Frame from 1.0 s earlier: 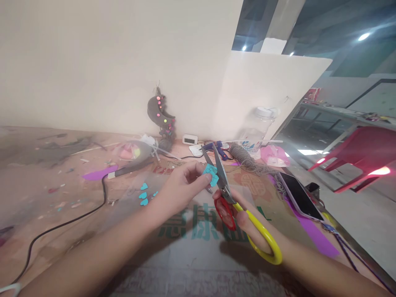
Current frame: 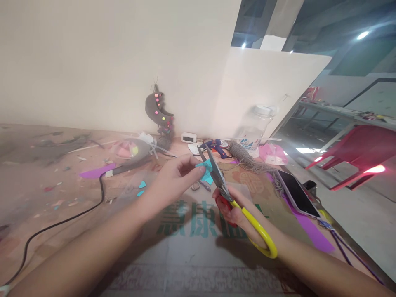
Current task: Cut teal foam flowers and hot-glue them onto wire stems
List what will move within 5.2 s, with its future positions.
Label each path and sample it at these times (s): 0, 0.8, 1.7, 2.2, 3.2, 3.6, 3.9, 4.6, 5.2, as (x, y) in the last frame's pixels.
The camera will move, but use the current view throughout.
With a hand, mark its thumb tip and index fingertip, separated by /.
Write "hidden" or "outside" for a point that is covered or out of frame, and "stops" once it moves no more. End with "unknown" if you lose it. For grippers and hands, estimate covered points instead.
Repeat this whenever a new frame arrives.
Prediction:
left hand: (206, 167)/(203, 174) (206, 168)/(201, 175) (206, 166)/(201, 174) (206, 167)/(201, 175) (207, 167)/(203, 179) (206, 169)/(202, 179) (205, 169)/(199, 180) (202, 167)/(195, 180) (201, 163)/(194, 175)
right hand: (235, 211)/(217, 201) (236, 213)/(216, 201) (236, 214)/(216, 201) (236, 211)/(215, 202) (234, 213)/(215, 201) (231, 214)/(215, 203) (229, 214)/(215, 204) stops

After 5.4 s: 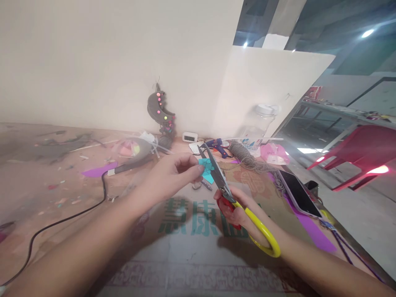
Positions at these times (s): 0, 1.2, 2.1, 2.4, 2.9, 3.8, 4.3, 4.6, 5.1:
left hand: (205, 167)/(200, 179) (213, 173)/(208, 188) (208, 169)/(206, 181) (207, 169)/(205, 181) (204, 163)/(202, 175) (207, 170)/(201, 183) (206, 170)/(201, 181) (203, 167)/(200, 177) (203, 165)/(199, 174)

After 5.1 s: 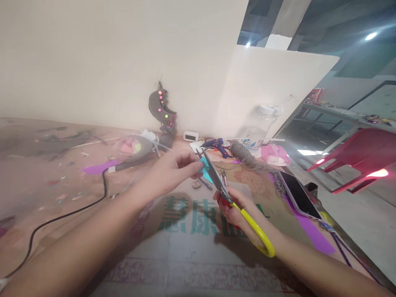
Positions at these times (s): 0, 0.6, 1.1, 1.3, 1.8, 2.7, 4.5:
scissors with yellow and red handles: (227, 198) (226, 198) (229, 197) (229, 196) (229, 195) (228, 196) (235, 240)
small teal foam flower piece: (204, 164) (204, 164) (210, 169) (210, 170) (208, 168) (205, 160) (203, 201)
left hand: (205, 165)/(200, 173) (204, 164)/(198, 173) (211, 172)/(205, 184) (210, 171)/(206, 182) (208, 170)/(204, 181) (205, 162)/(200, 169) (203, 206)/(196, 208)
right hand: (228, 211)/(216, 203) (227, 211)/(217, 203) (234, 210)/(217, 202) (234, 209)/(217, 202) (233, 207)/(218, 201) (231, 207)/(218, 200) (242, 272)/(219, 235)

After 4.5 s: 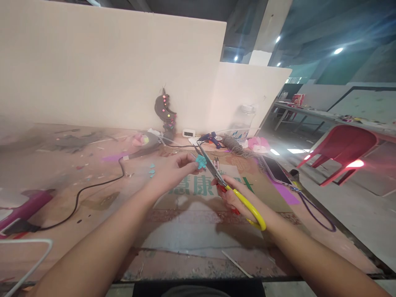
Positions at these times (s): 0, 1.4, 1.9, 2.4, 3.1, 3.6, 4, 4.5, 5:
small teal foam flower piece: (201, 162) (197, 157) stops

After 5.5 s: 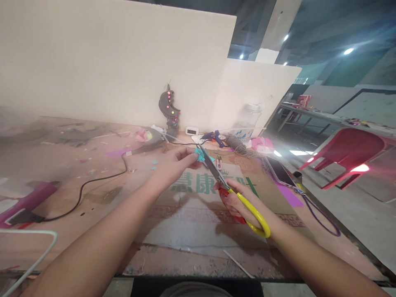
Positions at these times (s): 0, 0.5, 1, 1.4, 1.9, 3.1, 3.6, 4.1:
left hand: (202, 154)/(197, 161) (203, 156)/(202, 161) (207, 160)/(201, 166) (207, 160)/(202, 167) (206, 160)/(202, 167) (203, 157)/(198, 166) (206, 159)/(204, 167) (208, 160)/(203, 168)

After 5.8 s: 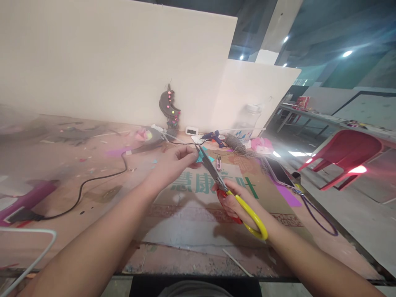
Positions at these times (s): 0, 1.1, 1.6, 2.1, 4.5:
left hand: (201, 154)/(196, 161) (206, 159)/(200, 167) (205, 158)/(199, 167) (203, 157)/(197, 166) (204, 159)/(201, 169)
right hand: (225, 196)/(215, 192) (233, 198)/(214, 191) (229, 198)/(213, 191) (227, 199)/(214, 193) (227, 196)/(215, 192)

